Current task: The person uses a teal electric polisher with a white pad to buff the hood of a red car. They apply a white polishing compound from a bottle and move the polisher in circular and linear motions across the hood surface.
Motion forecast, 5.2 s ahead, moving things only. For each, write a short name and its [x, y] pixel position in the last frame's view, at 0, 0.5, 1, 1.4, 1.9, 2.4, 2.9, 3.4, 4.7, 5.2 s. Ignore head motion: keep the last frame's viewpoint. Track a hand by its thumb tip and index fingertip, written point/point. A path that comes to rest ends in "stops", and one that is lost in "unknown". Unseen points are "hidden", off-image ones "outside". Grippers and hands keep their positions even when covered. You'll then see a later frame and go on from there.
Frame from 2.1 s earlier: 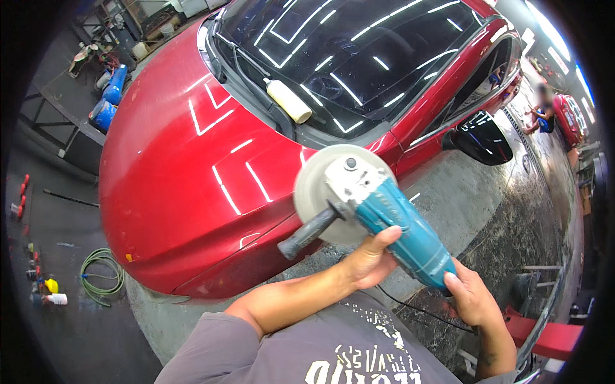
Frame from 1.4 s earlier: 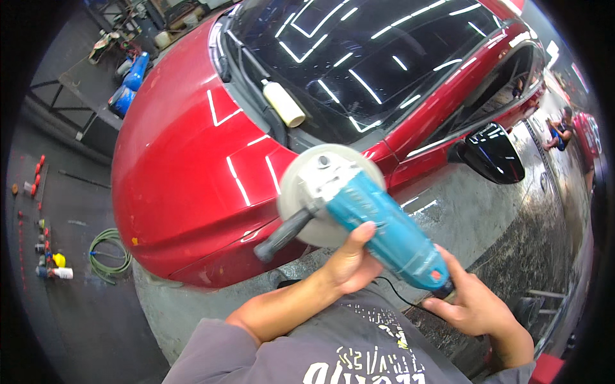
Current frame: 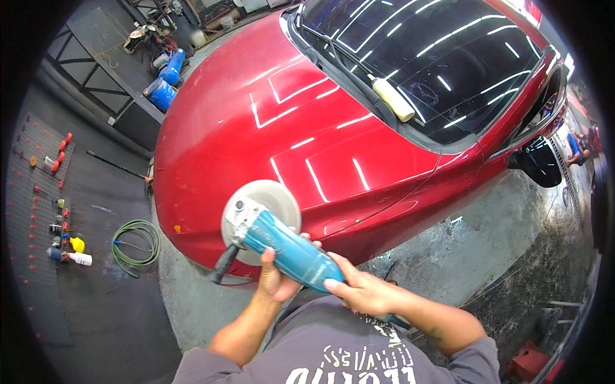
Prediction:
teal electric polisher: [274, 240] [372, 209] [394, 161] [347, 110] [362, 122] [352, 193] [220, 213] [301, 168] [243, 187] [355, 169]
left hand: [268, 248]/[298, 228] [375, 228]/[400, 225] [408, 170]/[426, 174] [351, 99]/[375, 104] [375, 124]/[396, 130] [356, 215]/[378, 208] [211, 222]/[242, 202] [299, 170]/[329, 169] [233, 186]/[268, 180] [355, 172]/[379, 178]
right hand: [329, 283]/[339, 258] [405, 291]/[408, 271] [444, 228]/[436, 226] [393, 140]/[389, 149] [415, 175]/[412, 182] [385, 277]/[393, 257] [253, 263]/[271, 228] [324, 270]/[353, 216] [290, 267]/[298, 214] [361, 279]/[396, 242]

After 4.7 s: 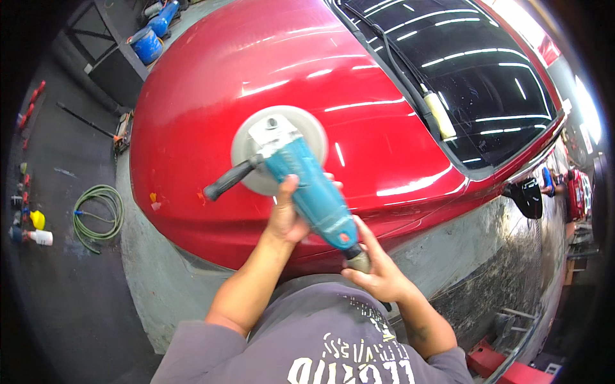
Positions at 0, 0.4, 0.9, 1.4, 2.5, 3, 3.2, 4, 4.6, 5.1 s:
teal electric polisher: [296, 175] [416, 180] [227, 202] [381, 201] [247, 194] [415, 203] [419, 217] [261, 231] [440, 221] [367, 260]
left hand: [291, 174]/[325, 172] [430, 188]/[437, 194] [208, 211]/[243, 188] [400, 231]/[409, 216] [228, 193]/[265, 176] [390, 263]/[388, 230] [364, 229]/[359, 193] [225, 255]/[216, 248] [405, 225]/[397, 213] [338, 284]/[335, 282]
right hand: [346, 273]/[358, 216] [407, 283]/[435, 251] [294, 278]/[291, 221] [401, 299]/[422, 268] [298, 267]/[310, 218] [413, 301]/[430, 276] [414, 314]/[430, 288] [322, 291]/[334, 257] [460, 289]/[446, 285] [422, 308]/[431, 274]

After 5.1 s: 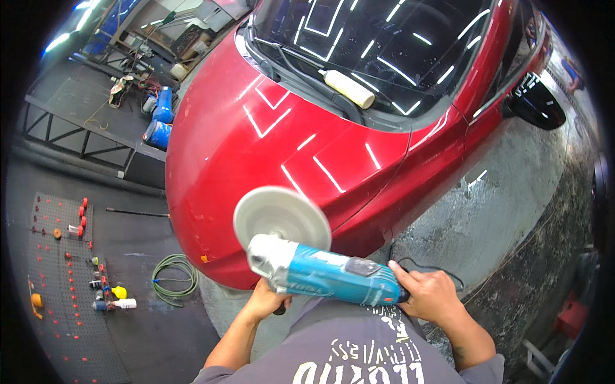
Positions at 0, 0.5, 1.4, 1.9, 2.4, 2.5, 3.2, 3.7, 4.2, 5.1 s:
teal electric polisher: [307, 264] [263, 294] [218, 289] [236, 295] [261, 296] [262, 297] [264, 280] [258, 272] [258, 277] [262, 277]
polishing compound bottle: [349, 88] [349, 88] [349, 88] [349, 88] [349, 88] [349, 88] [347, 64] [231, 55] [236, 62] [150, 79]
left hand: [294, 288]/[293, 287] [252, 312]/[252, 310] [199, 299]/[199, 294] [207, 303]/[210, 290] [242, 310]/[244, 314] [246, 314]/[248, 319] [252, 301]/[252, 301] [240, 282]/[247, 279] [239, 288]/[246, 284] [245, 296]/[248, 291]
right hand: [399, 303]/[393, 264] [394, 323]/[413, 309] unknown

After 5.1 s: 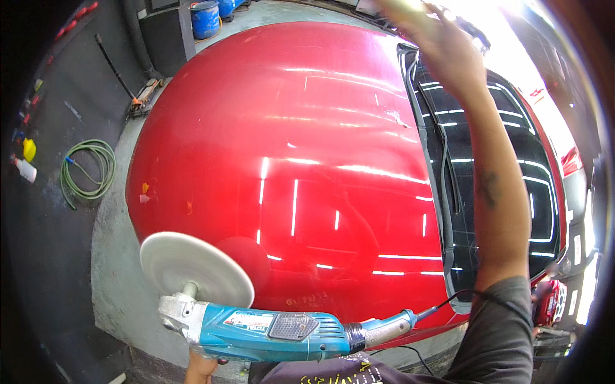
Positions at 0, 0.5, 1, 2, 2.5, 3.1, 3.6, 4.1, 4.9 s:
teal electric polisher: [248, 324] [250, 322] [240, 321] [239, 317] [231, 310] [232, 321] [196, 287] [202, 292] [214, 199]
polishing compound bottle: [402, 12] [375, 86] [369, 93] [385, 123] [412, 149] [450, 217] [459, 225] stops
left hand: [215, 334]/[218, 326] [221, 336]/[222, 330] [221, 344]/[223, 335] [219, 337]/[223, 332] [216, 335]/[218, 343] [212, 348]/[219, 352] [157, 317]/[163, 316] [155, 288]/[161, 277] [55, 251]/[30, 226]
right hand: [396, 52]/[405, 29] [383, 103]/[389, 90] [383, 101]/[382, 97] [396, 139]/[398, 125] [409, 161]/[421, 151] [447, 229]/[460, 216] outside unknown

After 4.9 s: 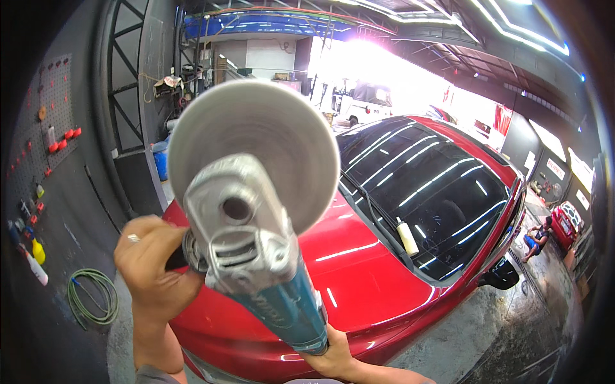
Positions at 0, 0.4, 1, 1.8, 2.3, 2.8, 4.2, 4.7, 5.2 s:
teal electric polisher: [259, 240] [225, 255] [227, 305] [331, 219] [319, 202] [251, 217] [327, 230] [279, 245] [258, 245]
left hand: [199, 262]/[188, 248] [235, 350]/[242, 267] [247, 351]/[255, 296] [335, 222]/[343, 227] [322, 193]/[332, 199] [245, 216]/[262, 215] [330, 225]/[340, 232] [274, 247]/[293, 247] [246, 247]/[266, 244]
right hand: [294, 348]/[298, 324] [287, 364]/[288, 335] [296, 372]/[292, 347] [354, 258]/[338, 279] [340, 217]/[333, 239] [273, 231]/[280, 255] [346, 255]/[335, 278] [301, 275]/[303, 297] [274, 285]/[286, 274]

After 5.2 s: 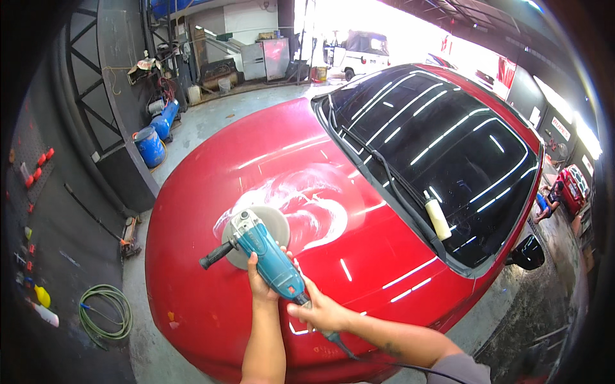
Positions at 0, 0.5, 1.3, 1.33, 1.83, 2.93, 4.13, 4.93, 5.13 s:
teal electric polisher: [265, 252] [343, 235] [306, 264] [302, 265] [238, 287] [366, 187] [253, 193] [345, 193] [316, 207]
left hand: [250, 255]/[276, 245] [335, 233]/[356, 234] [300, 264]/[321, 262] [295, 266]/[317, 265] [231, 289]/[257, 280] [369, 179]/[378, 182] [246, 184]/[259, 180] [348, 184]/[360, 189] [315, 201]/[330, 205]
right hand: [290, 306]/[305, 281] [353, 312]/[374, 272] [326, 344]/[341, 301] [323, 346]/[338, 303] [280, 359]/[285, 314] [398, 239]/[407, 207] [287, 225]/[284, 196] [363, 258]/[380, 226] [337, 280]/[356, 241]

